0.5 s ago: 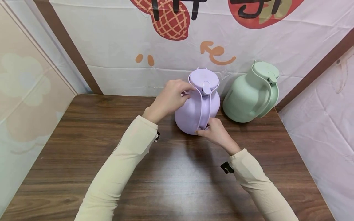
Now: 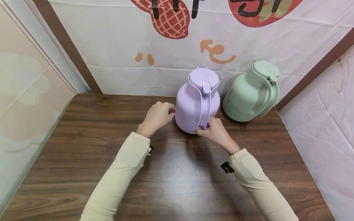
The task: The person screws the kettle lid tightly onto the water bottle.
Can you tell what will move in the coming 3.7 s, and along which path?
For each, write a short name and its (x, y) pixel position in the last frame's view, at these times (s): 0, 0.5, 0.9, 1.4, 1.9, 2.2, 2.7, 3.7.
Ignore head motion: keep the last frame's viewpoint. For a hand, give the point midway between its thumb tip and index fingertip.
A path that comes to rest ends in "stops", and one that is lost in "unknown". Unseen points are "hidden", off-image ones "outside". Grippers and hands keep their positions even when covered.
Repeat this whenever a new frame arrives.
purple thermos jug: (198, 103) (198, 103) (197, 103) (198, 102) (199, 102) (199, 100) (206, 96) (212, 92)
left hand: (168, 112) (159, 134) (158, 143) stops
right hand: (192, 129) (191, 128) (191, 128) (192, 129) (195, 127) (196, 125) (202, 120) (207, 114)

